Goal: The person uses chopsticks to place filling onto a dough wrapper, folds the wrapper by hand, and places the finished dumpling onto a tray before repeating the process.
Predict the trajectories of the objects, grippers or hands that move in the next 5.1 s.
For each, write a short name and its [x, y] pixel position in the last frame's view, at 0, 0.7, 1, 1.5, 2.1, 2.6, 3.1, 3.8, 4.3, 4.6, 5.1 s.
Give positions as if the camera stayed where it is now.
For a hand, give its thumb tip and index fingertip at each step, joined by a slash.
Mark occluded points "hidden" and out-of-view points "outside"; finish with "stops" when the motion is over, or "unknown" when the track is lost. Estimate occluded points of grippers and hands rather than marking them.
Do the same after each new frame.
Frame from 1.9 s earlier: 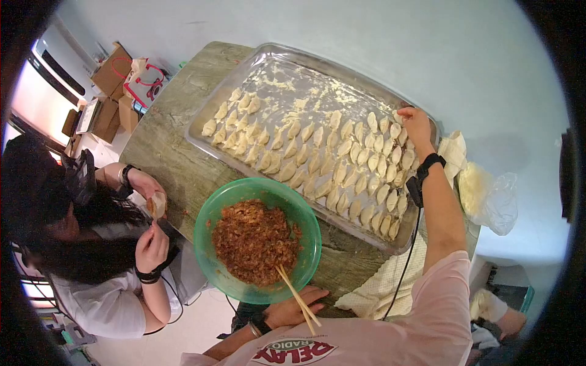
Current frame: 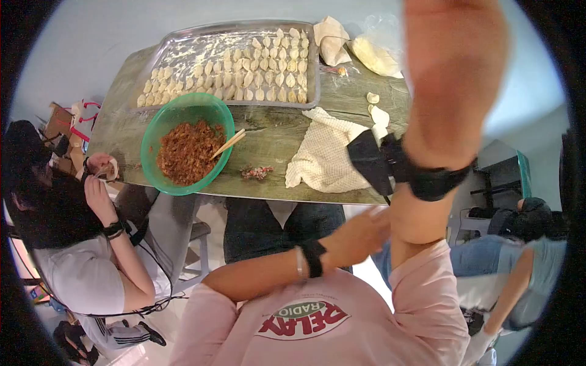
round dough wrapper: [379, 115] [379, 115] [379, 115] [379, 115] [379, 115] [379, 115] [375, 115] [302, 174] [290, 176] [283, 175] [274, 174]
round dough wrapper: hidden hidden hidden hidden hidden hidden hidden [307, 177] [295, 177] [290, 175] [283, 174]
left hand: [381, 239]/[394, 218] [428, 221]/[441, 228] [412, 188]/[444, 201] [415, 202]/[441, 205] [411, 212]/[434, 231] [326, 186]/[329, 170] [300, 190]/[304, 184] [293, 170]/[296, 159] [275, 177]/[281, 175] [270, 178]/[275, 176] [259, 175]/[263, 174]
right hand: [376, 16]/[376, 21] [405, 124]/[401, 120] [335, 110]/[333, 107] [357, 125]/[351, 117] [493, 173]/[491, 166] [419, 134]/[419, 130] [373, 118]/[377, 111] [307, 193]/[291, 169] [291, 200]/[281, 158] [291, 191]/[285, 167] [279, 180]/[272, 165]

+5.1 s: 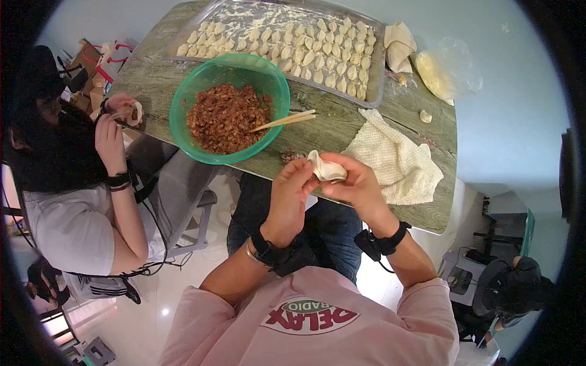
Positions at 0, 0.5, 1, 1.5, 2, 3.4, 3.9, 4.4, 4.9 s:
white knitted cloth: [396, 159] [396, 159] [396, 159] [382, 164] [388, 160] [382, 152] [382, 152] [382, 152] [402, 150]
round dough wrapper: [322, 167] [306, 168] [308, 181] [305, 191] [312, 195] [288, 195] [290, 195] [304, 196] [314, 180]
round dough wrapper: [332, 170] [336, 164] [342, 151] [342, 151] [342, 151] [333, 155] [361, 155] [396, 165] [396, 165]
left hand: [306, 164]/[311, 164] [293, 162]/[302, 157] [311, 175]/[311, 170] [309, 182]/[311, 179] [315, 187]/[316, 184] [288, 191]/[292, 183] [290, 190]/[295, 182] [304, 190]/[308, 183] [316, 178]/[318, 166]
right hand: [328, 176]/[324, 157] [333, 173]/[329, 155] [379, 143]/[379, 134] [421, 173]/[423, 166] [439, 157]/[443, 149] [334, 160]/[331, 149] [369, 150]/[378, 147] [383, 159]/[395, 160] [354, 175]/[359, 156]

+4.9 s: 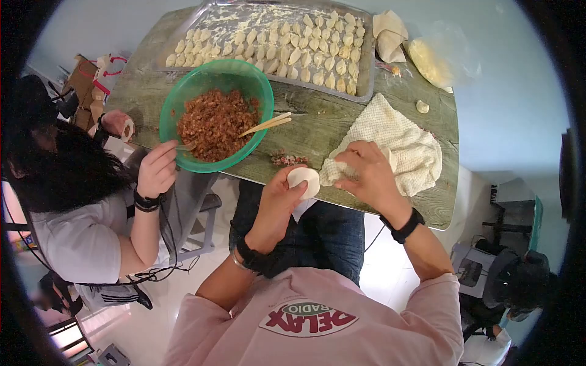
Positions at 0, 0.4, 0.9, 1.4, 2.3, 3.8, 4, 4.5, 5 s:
white knitted cloth: [392, 146] [397, 143] [410, 147] [411, 149] [406, 148] [397, 143] stops
round dough wrapper: [304, 182] [316, 168] [302, 163] stops
stack of dough wrappers: hidden [349, 159] [358, 161] [353, 168] [350, 141] [318, 192] [242, 200] [149, 111] [163, 111]
round dough wrapper: hidden [369, 163] [369, 163] [369, 163] hidden [351, 149] [349, 153] stops
left hand: [304, 180]/[307, 168] [316, 160]/[319, 142] [359, 160]/[356, 140] [359, 170]/[358, 152] [337, 121]/[349, 120] [321, 189]/[329, 170] [231, 194]/[240, 171] [149, 106]/[145, 98] [214, 226]/[224, 206]
right hand: [345, 174]/[348, 155] [419, 148]/[414, 147] [431, 159]/[427, 156] [432, 163]/[426, 152] [421, 159]/[427, 147] [367, 148]/[366, 127] [377, 160]/[378, 139] [379, 191]/[376, 184] [384, 181]/[383, 175]

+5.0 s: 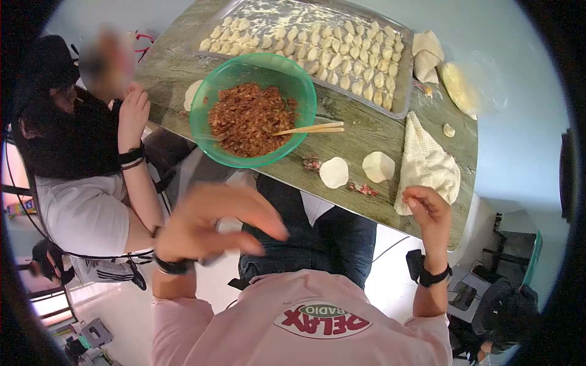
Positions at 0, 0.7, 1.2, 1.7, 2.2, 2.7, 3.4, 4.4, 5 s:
wooden chopsticks: [310, 129] [310, 129] [310, 129] [306, 125] [303, 119] [317, 98] [314, 99] [335, 166] [365, 171]
white knitted cloth: [427, 165] [427, 171] [397, 162] stops
round dough wrapper: [334, 172] [340, 177] [333, 183] [308, 193] [275, 200] [275, 198] [252, 187] [271, 146] [295, 176]
left hand: [256, 229]/[269, 209] [339, 168]/[334, 160] [322, 175]/[330, 172] [292, 184]/[308, 181] [251, 174]/[294, 172] [269, 187]/[285, 180] [241, 182]/[258, 169] [238, 136]/[269, 124] [261, 157]/[298, 153]
right hand: [411, 200]/[410, 193] [432, 187]/[432, 173] [415, 150]/[412, 134] [301, 137]/[301, 114] [290, 113]/[293, 113] [314, 78]/[309, 88] [326, 80]/[316, 90] [353, 185]/[347, 173] [419, 153]/[397, 164]

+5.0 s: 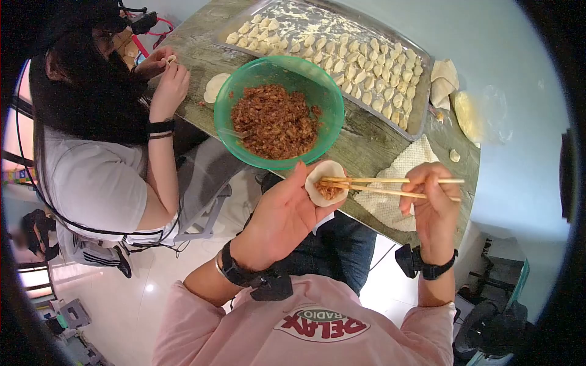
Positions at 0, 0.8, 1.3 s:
wooden chopsticks: [389, 186] [392, 208] [389, 202]
round dough wrapper: [327, 183] [333, 210] [337, 215]
left hand: [297, 160]/[331, 162] [310, 187]/[341, 190] [318, 189]/[348, 195]
right hand: [442, 175]/[420, 183] [442, 187]/[421, 197] [436, 182]/[419, 192]

